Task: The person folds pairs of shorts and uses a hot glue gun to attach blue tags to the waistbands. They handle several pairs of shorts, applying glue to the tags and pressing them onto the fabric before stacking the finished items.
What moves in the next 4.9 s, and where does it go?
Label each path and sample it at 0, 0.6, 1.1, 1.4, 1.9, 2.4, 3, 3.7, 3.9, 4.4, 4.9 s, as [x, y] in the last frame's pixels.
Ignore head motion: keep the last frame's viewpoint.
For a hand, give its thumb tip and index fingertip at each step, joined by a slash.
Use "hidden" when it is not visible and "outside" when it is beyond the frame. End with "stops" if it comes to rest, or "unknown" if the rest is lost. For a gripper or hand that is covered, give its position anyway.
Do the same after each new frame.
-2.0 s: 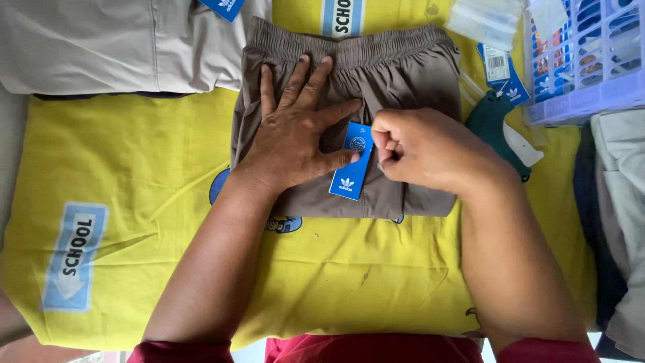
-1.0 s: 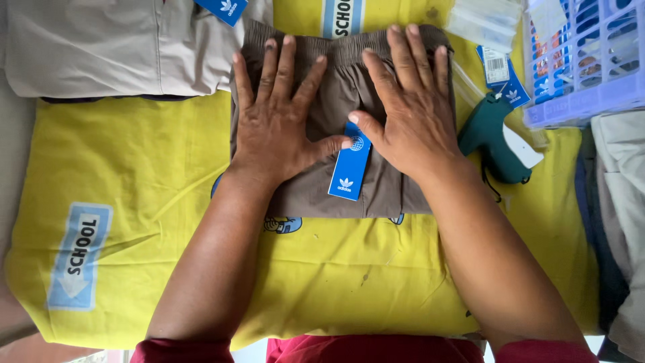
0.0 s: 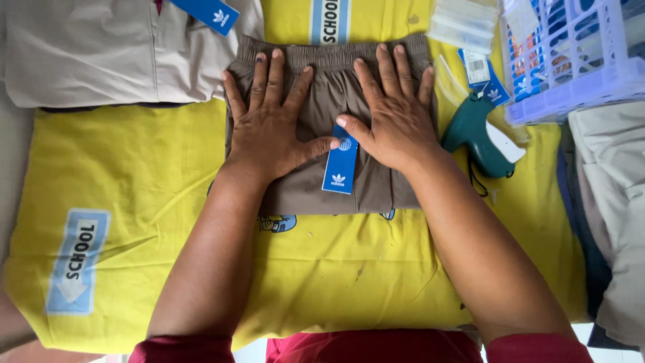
brown shorts with blue tag: [331, 126] [330, 126] [332, 133] [331, 131] [331, 134] [327, 124] [326, 123] [307, 129] [307, 129] [246, 111] outside
left hand: [341, 142]/[311, 66] [341, 144]/[311, 67] [341, 204]/[319, 123] [341, 208]/[317, 124] [342, 213]/[311, 125] [253, 114]/[212, 96] [269, 93]/[238, 74] [233, 111]/[248, 77] [254, 114]/[245, 78] [146, 98]/[138, 46] outside
right hand: [341, 117]/[358, 60] [341, 118]/[359, 60] [327, 181]/[338, 119] [326, 181]/[340, 117] [337, 168]/[372, 107] [385, 92]/[425, 42] [386, 79]/[429, 44] [368, 84]/[384, 25] [345, 81]/[370, 26] [330, 48]/outside outside

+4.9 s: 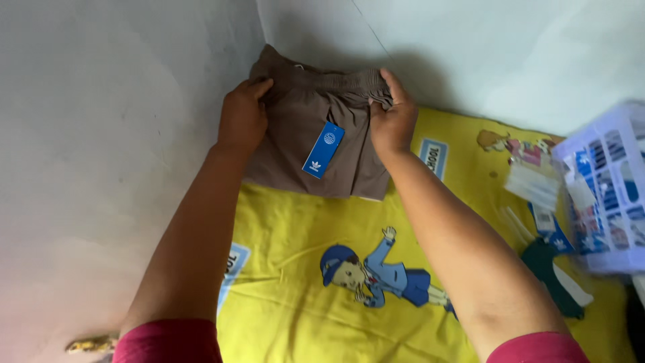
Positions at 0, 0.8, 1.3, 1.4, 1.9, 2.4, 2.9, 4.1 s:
brown shorts with blue tag: [317, 129] [312, 114] [311, 117] [311, 117] [313, 117] [315, 113] [316, 119] [449, 197]
left hand: [259, 100]/[270, 78] [309, 107]/[295, 85] [317, 123]/[298, 93] [317, 125]/[298, 93] [318, 126]/[299, 91] [318, 121]/[297, 85] [322, 132]/[300, 95] [444, 265]/[451, 219]
right hand: [372, 98]/[383, 68] [314, 108]/[330, 78] [317, 127]/[336, 95] [315, 127]/[335, 95] [330, 166]/[323, 149] [316, 114]/[337, 82] [322, 123]/[349, 94] [450, 304]/[473, 260]

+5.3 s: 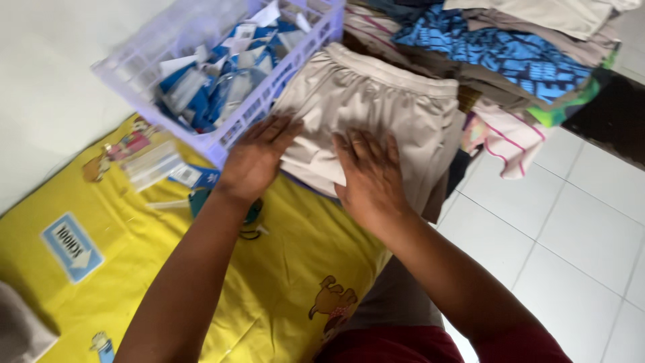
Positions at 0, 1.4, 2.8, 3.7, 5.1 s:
beige shorts with pink pocket lining: [368, 126] [348, 155] [166, 350] [128, 332] [108, 320]
left hand: [287, 146]/[302, 122] [257, 195]/[282, 176] outside/[64, 361] [57, 346]/[40, 343] [105, 331]/[100, 320]
right hand: [339, 185]/[338, 136] [353, 236]/[336, 180] [220, 303]/[211, 261] [151, 243]/[129, 220] [128, 317]/[128, 311]

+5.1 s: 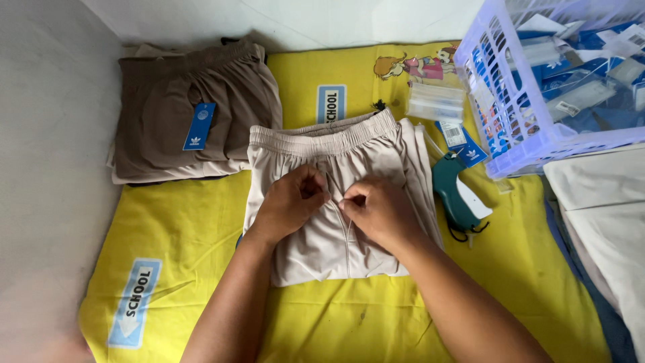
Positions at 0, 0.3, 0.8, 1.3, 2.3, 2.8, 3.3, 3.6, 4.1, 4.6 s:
blue hang tag with barcode: [453, 133] [453, 133] [453, 133] [453, 133] [451, 122] [447, 105] [340, 207] [346, 201] [340, 207] [362, 176]
left hand: [322, 198]/[324, 186] [325, 194]/[332, 190] [339, 192]/[342, 191] [339, 195]/[336, 194] [342, 194]/[340, 187] [340, 190]/[341, 187] [340, 191]/[339, 184] stops
right hand: [343, 203]/[344, 198] [362, 187]/[360, 185] [355, 191]/[354, 189] [355, 194]/[355, 189] [463, 122]/[463, 113] [463, 107]/[461, 92] [354, 203]/[341, 176] [361, 198]/[351, 168] [346, 196]/[333, 167] [377, 180]/[374, 155]

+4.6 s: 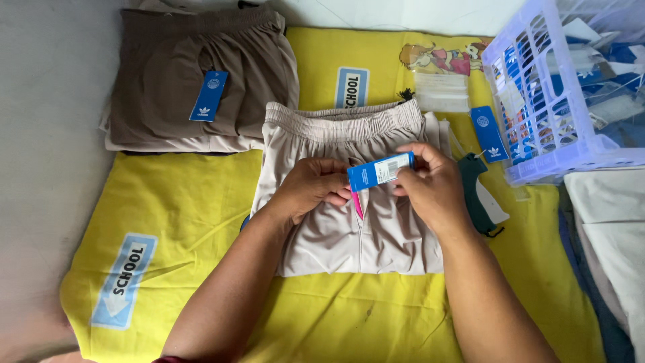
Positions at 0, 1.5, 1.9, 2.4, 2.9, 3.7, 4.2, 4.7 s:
blue hang tag with barcode: [381, 170] [386, 191] [384, 192] [367, 190] [361, 189] [367, 181] stops
green tagging gun: [481, 195] [472, 183] [486, 174] [394, 198] [408, 196] [394, 211] [384, 218] [381, 218]
right hand: [399, 176]/[398, 150] [459, 198]/[478, 170] [482, 204]/[502, 165] [399, 224]/[391, 188] [397, 210]/[393, 202] [388, 225]/[387, 195] [398, 217]/[380, 192] [394, 217]/[381, 193]

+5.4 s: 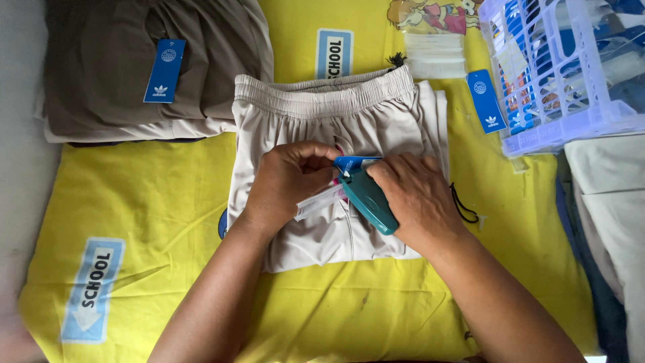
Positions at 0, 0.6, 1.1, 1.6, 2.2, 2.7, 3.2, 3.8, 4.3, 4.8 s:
blue hang tag with barcode: [357, 162] [357, 163] [363, 157] [371, 156] [363, 160] stops
green tagging gun: [368, 200] [366, 198] [368, 194] [372, 195] [370, 196] [385, 204] [421, 184] [435, 155] [442, 148] [489, 130]
left hand: [338, 173]/[343, 154] [338, 182]/[351, 167] [333, 185]/[360, 157] [326, 188]/[362, 156] [345, 182]/[359, 160] [328, 173]/[344, 159] [336, 174]/[343, 157] [341, 177]/[347, 151] [339, 167]/[345, 142] [334, 168]/[337, 163]
right hand: [382, 200]/[370, 172] [380, 200]/[366, 168] [375, 194]/[368, 161] [366, 195]/[376, 175] [368, 194]/[371, 177] [387, 213]/[382, 185] [393, 191]/[401, 179] [402, 160]/[407, 163] [403, 155]/[403, 161] [471, 138]/[477, 119]

